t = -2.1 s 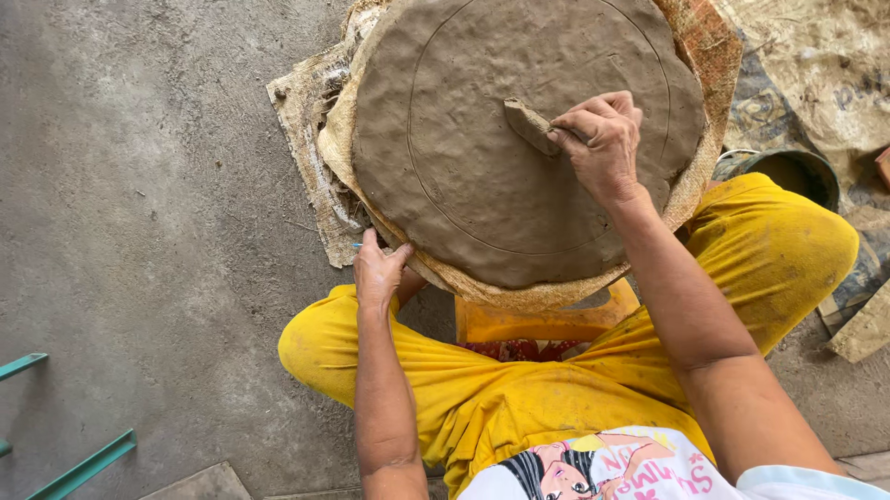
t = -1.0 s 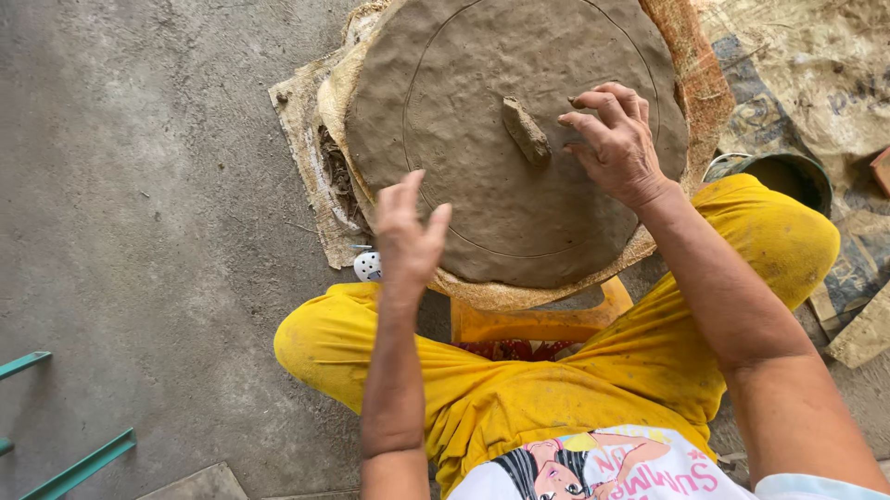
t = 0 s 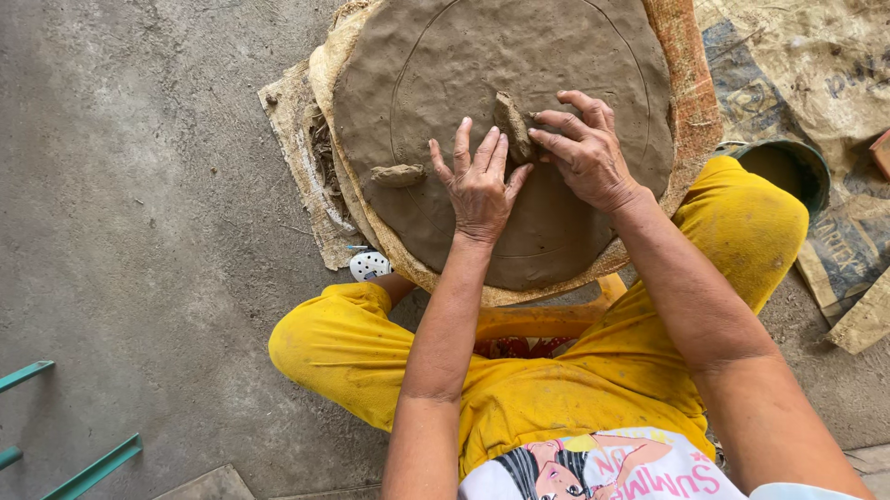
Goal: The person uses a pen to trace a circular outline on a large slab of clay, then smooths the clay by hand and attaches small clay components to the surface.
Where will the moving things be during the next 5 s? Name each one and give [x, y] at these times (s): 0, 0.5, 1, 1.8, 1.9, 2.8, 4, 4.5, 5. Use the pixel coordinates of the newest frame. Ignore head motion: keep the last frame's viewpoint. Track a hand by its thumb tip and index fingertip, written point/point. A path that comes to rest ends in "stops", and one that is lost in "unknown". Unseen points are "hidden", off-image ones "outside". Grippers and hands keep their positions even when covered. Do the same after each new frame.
left hand: [528, 168]/[503, 137] [523, 172]/[507, 139] [520, 167]/[504, 138] [531, 161]/[518, 121] [532, 158]/[516, 119] [502, 165]/[469, 114] [537, 203]/[489, 154] [524, 161]/[484, 110] [516, 188]/[479, 135]
right hand: [546, 156]/[533, 133] [537, 161]/[535, 135] [543, 162]/[536, 138] [548, 167]/[547, 131] [546, 161]/[545, 124] [548, 115]/[517, 93] [536, 185]/[534, 148] [550, 153]/[532, 130] [537, 104]/[518, 90]

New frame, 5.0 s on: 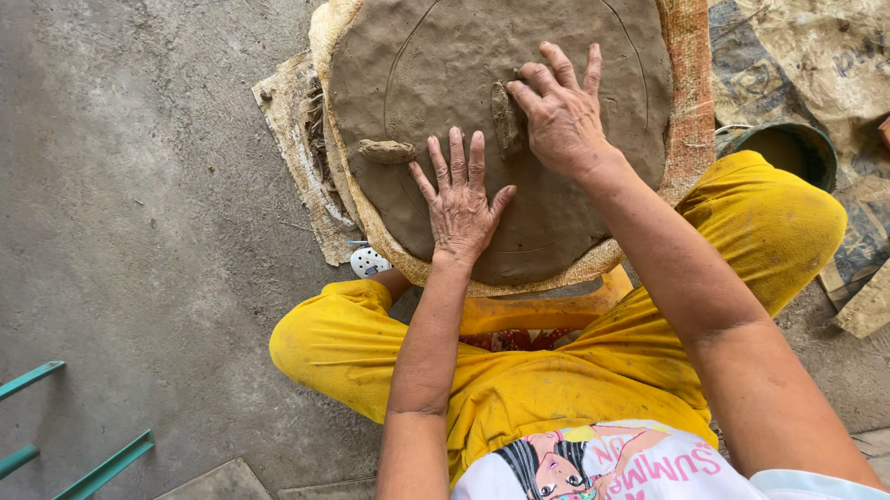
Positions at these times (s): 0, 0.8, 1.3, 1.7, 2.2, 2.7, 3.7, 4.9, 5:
left hand: [516, 187]/[477, 134] [515, 187]/[474, 138] [515, 187]/[463, 139] [514, 189]/[460, 141] [513, 188]/[468, 140] [515, 189]/[471, 139] [492, 166]/[475, 97] [518, 169]/[482, 113] [515, 165]/[476, 111]
right hand: [536, 101]/[516, 87] [521, 101]/[511, 93] [502, 120]/[487, 104] [504, 156]/[493, 139] [521, 105]/[516, 69] [490, 87]/[498, 3] [551, 121]/[520, 99] [534, 148]/[520, 116] [532, 146]/[526, 109]

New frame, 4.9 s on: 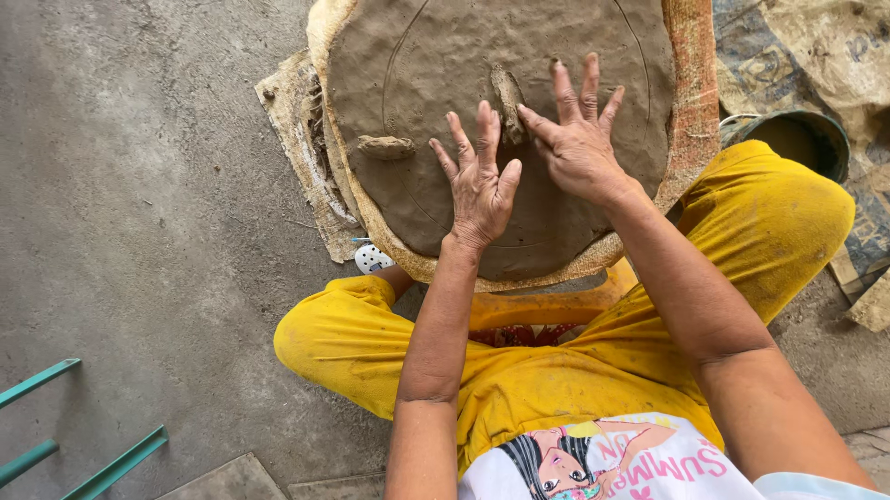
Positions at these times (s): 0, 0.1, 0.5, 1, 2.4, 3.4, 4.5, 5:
left hand: [519, 163]/[482, 107] [516, 159]/[476, 106] [513, 156]/[478, 102] [510, 136]/[480, 79] [532, 198]/[505, 133] [541, 214]/[491, 147] [565, 206]/[524, 138] [533, 201]/[485, 134]
right hand: [535, 141]/[521, 110] [533, 139]/[526, 102] [522, 136]/[520, 99] [512, 117]/[508, 83] [526, 166]/[521, 130] [527, 177]/[527, 135] [532, 172]/[526, 133] [534, 170]/[528, 133]

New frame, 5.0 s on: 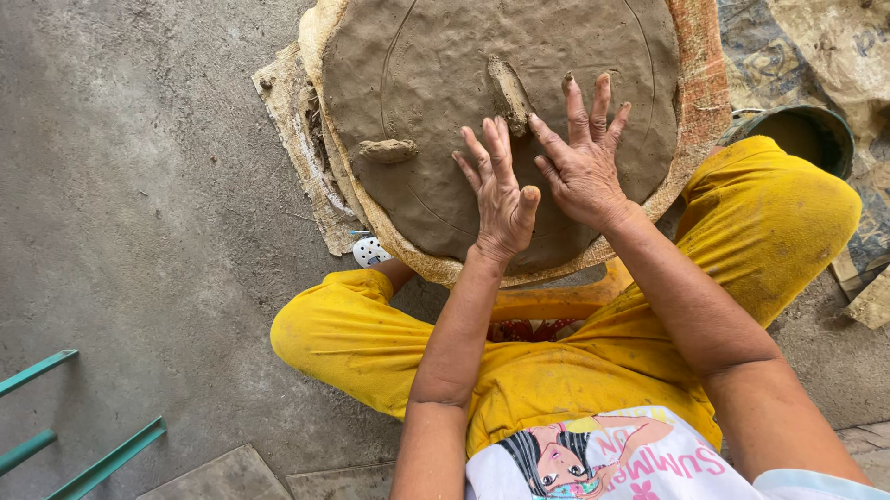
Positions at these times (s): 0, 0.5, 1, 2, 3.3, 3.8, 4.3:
left hand: [535, 190]/[486, 121] [563, 204]/[521, 136] [556, 208]/[515, 133] [525, 181]/[474, 114] [518, 195]/[474, 130] [540, 208]/[499, 136] [273, 206]/[254, 196]

